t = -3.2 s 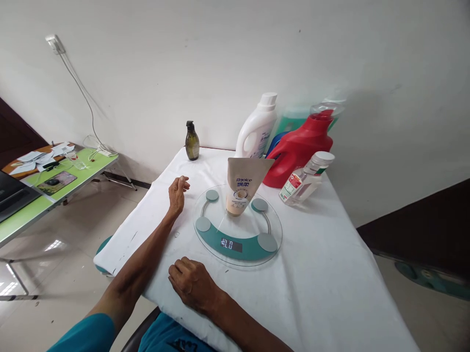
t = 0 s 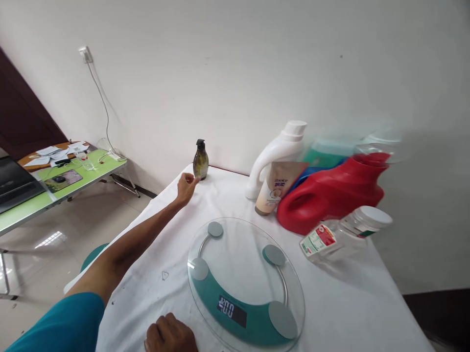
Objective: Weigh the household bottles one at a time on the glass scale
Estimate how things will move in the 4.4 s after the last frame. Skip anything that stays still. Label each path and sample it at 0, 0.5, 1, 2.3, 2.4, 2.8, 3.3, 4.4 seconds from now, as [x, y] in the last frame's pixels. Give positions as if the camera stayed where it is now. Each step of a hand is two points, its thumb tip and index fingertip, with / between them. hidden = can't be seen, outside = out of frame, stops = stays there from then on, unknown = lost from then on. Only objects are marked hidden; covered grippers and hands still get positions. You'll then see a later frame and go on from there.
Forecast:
dark green pump bottle: [201, 161] [202, 162] [195, 161] [251, 239] stops
left hand: [203, 177]/[196, 178] [210, 166]/[201, 162] [203, 167]/[195, 162] [261, 273]/[253, 237] [252, 267]/[248, 227] [185, 199]/[190, 210] [191, 202]/[193, 213] [193, 203]/[195, 213]

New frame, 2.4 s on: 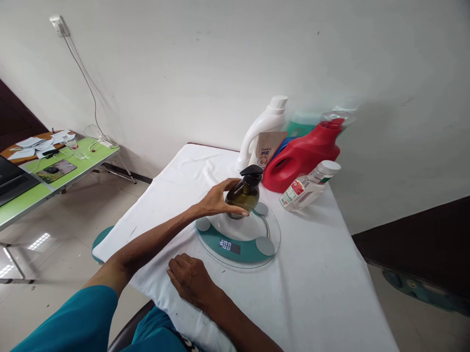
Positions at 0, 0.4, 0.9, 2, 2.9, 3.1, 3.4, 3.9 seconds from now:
left hand: [247, 210]/[242, 185] [188, 172]/[192, 182] [193, 175]/[195, 185] [194, 176]/[196, 185] [203, 176]/[203, 170] [220, 185]/[218, 167] [234, 197]/[230, 174] [240, 203]/[235, 175]

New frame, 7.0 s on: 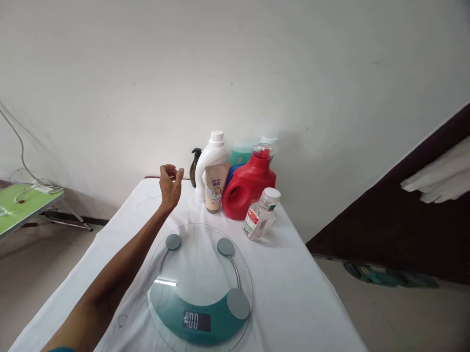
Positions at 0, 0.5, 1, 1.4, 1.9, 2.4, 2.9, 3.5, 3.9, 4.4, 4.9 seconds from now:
clear bottle with white cap: [261, 215] [261, 215] [260, 215] [228, 217] [196, 242] stops
left hand: [186, 171]/[179, 170] [278, 239]/[259, 207] [272, 232]/[257, 211] [242, 240]/[231, 212] [203, 265]/[194, 240] [162, 231]/[164, 222] [148, 228]/[153, 235] [155, 234]/[155, 238] stops

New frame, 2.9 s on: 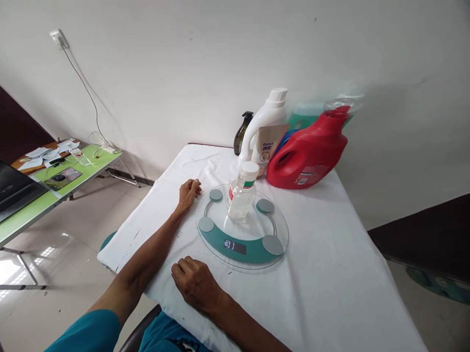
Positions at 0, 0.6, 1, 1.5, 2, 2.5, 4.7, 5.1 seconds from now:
clear bottle with white cap: [242, 194] [242, 194] [242, 194] [242, 194] [242, 194] [242, 194] [198, 131] [198, 130]
left hand: [198, 178]/[200, 186] [203, 184]/[202, 189] [203, 185]/[202, 189] [203, 185]/[202, 189] [203, 186]/[202, 189] [213, 182]/[211, 184] [207, 140]/[199, 138] [207, 138]/[191, 131]

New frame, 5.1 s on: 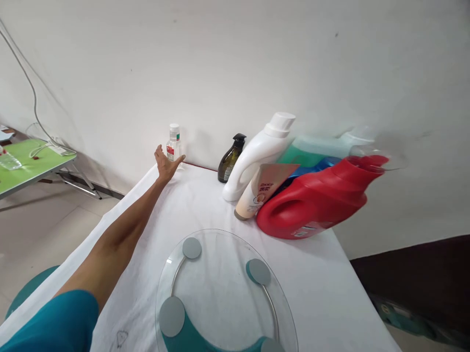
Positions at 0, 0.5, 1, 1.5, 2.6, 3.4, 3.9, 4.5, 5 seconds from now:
beige conditioner tube: [261, 191] [261, 191] [258, 190] [256, 211] [246, 281] stops
left hand: [183, 158]/[164, 145] [269, 207]/[258, 185] [269, 192]/[259, 191] [276, 227]/[256, 210] [182, 265]/[198, 251] [136, 235]/[160, 230] [157, 240]/[176, 239] [162, 244]/[181, 245] [161, 243]/[180, 246]

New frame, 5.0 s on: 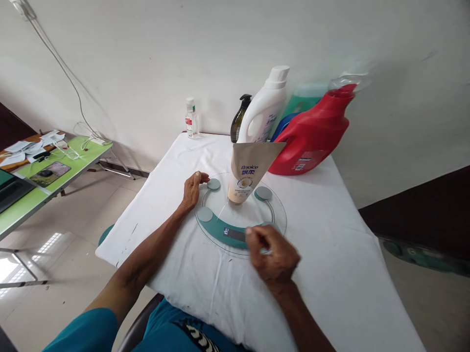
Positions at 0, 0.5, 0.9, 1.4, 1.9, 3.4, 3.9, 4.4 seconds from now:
beige conditioner tube: [249, 171] [249, 171] [249, 171] [249, 171] [249, 171] [219, 147] [209, 112] [211, 113]
left hand: [197, 171]/[208, 179] [198, 171]/[208, 179] [199, 171]/[209, 179] [204, 173]/[209, 180] [213, 175]/[213, 160] [233, 151]/[228, 150] [216, 118]/[211, 118] [216, 119]/[211, 118]
right hand: [249, 230]/[247, 236] [282, 204]/[281, 208] stops

